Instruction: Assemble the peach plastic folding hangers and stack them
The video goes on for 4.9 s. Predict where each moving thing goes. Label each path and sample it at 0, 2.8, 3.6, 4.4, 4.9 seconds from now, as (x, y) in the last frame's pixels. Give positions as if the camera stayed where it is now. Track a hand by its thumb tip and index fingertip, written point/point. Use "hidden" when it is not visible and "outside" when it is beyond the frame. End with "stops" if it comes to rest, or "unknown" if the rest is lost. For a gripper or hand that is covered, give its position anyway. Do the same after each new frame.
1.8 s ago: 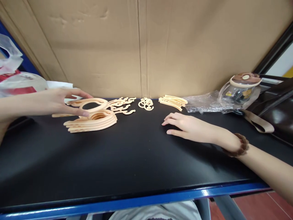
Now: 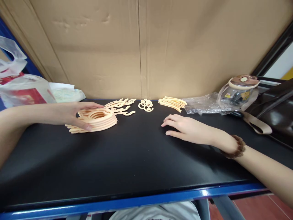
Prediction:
peach notched hanger end piece: hidden hidden (145, 132) (155, 131) (156, 131)
right hand: (168, 133)/(162, 128) (167, 132)/(163, 128) (160, 134)/(156, 130) (162, 130)/(158, 131) (162, 131)/(159, 131)

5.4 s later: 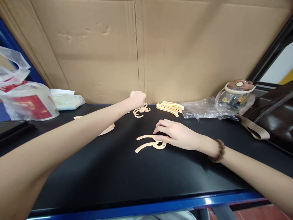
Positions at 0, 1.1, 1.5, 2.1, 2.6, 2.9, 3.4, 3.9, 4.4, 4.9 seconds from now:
curved peach hanger arm: hidden hidden hidden (155, 110) (150, 124) (151, 122) (147, 119) (147, 124) (145, 117) (148, 115)
curved peach hanger arm: hidden hidden hidden (154, 110) (149, 120) (148, 126) stops
left hand: (144, 104)/(142, 101) (140, 127)/(140, 130) (146, 125)/(143, 130) (135, 108)/(140, 114) (140, 121)/(140, 122) (140, 126)/(140, 125) (141, 120)/(140, 115) (140, 126)/(138, 129) (143, 120)/(141, 121) (143, 122)/(143, 115)
right hand: (156, 138)/(154, 136) (176, 110)/(177, 108) (178, 108)/(179, 109) (168, 109)/(168, 110) (162, 119)/(161, 121) (165, 121)/(165, 123) (159, 121)/(161, 120) (158, 125)/(159, 125) (156, 117)/(151, 113) (158, 116)/(160, 117)

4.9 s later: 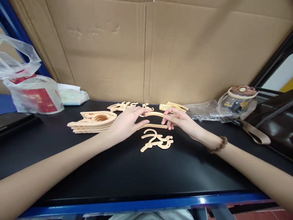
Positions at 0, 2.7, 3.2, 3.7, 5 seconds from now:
curved peach hanger arm: (155, 114) (153, 121) (153, 121) (153, 121) (161, 121)
left hand: (149, 121)/(149, 114) (139, 123)/(143, 123) (134, 123)/(141, 122) (142, 119)/(146, 118) (154, 125)/(148, 129)

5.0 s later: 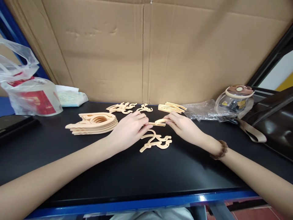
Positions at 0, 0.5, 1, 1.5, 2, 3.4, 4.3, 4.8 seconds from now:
peach plastic hanger hook: (152, 138) (152, 138) (152, 138) (152, 138) (152, 137) (164, 124) (160, 128) (160, 130)
curved peach hanger arm: (160, 121) (161, 120) (156, 122) (135, 128) (138, 133) (134, 130) (141, 134) (141, 135)
left hand: (153, 125)/(146, 130) (149, 129)/(151, 129) (154, 122)/(154, 122) (150, 115)/(146, 121) (148, 141)/(145, 140) (153, 130)/(154, 126) (160, 140)/(146, 142) (161, 141)/(146, 143)
right hand: (167, 121)/(164, 122) (167, 121)/(166, 123) (161, 128)/(160, 134) (159, 133)/(154, 133) (157, 137)/(152, 136) (163, 129)/(163, 130) (161, 132)/(159, 133) (160, 137)/(159, 137)

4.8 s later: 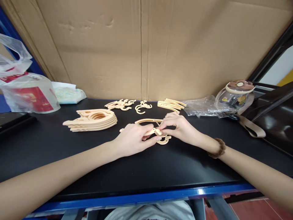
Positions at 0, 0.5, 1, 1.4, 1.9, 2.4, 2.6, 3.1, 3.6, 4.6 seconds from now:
peach plastic hanger hook: (159, 126) (157, 128) (160, 125) (163, 122) (160, 128) (160, 128) (159, 129) (157, 131) (158, 133) (155, 113)
curved peach hanger arm: (140, 131) (140, 132) (147, 131) (135, 127) (139, 131) (139, 131) (139, 132) (139, 132) (140, 133) (130, 124)
left hand: (160, 137)/(145, 139) (160, 140)/(144, 140) (167, 140)/(149, 142) (153, 126)/(147, 134) (162, 140)/(148, 139) (161, 139)/(149, 139) (160, 140)/(149, 140) (161, 138)/(149, 140) (162, 143)/(150, 140) (149, 123)/(146, 128)
right hand: (159, 133)/(158, 133) (158, 135)/(158, 136) (154, 144)/(156, 145) (161, 131)/(159, 131) (159, 135)/(158, 135) (159, 134)/(157, 135) (159, 136)/(157, 138) (158, 136)/(156, 138) (159, 140)/(159, 143) (165, 122)/(160, 120)

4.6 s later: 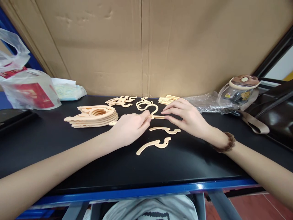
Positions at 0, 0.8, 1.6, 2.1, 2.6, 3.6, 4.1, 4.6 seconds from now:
peach plastic hanger hook: (156, 109) (146, 102) (143, 102) (145, 103) (147, 106) (149, 111) (149, 109) (147, 107)
curved peach hanger arm: (130, 120) (139, 122) (137, 121) (136, 123) (134, 126) (128, 130) stops
curved peach hanger arm: (155, 117) (156, 117) (161, 117) (160, 121) stops
left hand: (150, 119)/(146, 124) (149, 115)/(150, 112) (146, 113)/(149, 113) (149, 110)/(150, 114) (150, 114)/(151, 118) (146, 116)/(154, 122) (146, 116)/(154, 122) (148, 116)/(152, 121)
right hand: (166, 118)/(161, 116) (165, 121)/(163, 117) (176, 113)/(174, 117) (166, 119)/(164, 120) (167, 117)/(165, 119) (167, 119)/(163, 120) (166, 120)/(162, 122) (166, 122)/(163, 124)

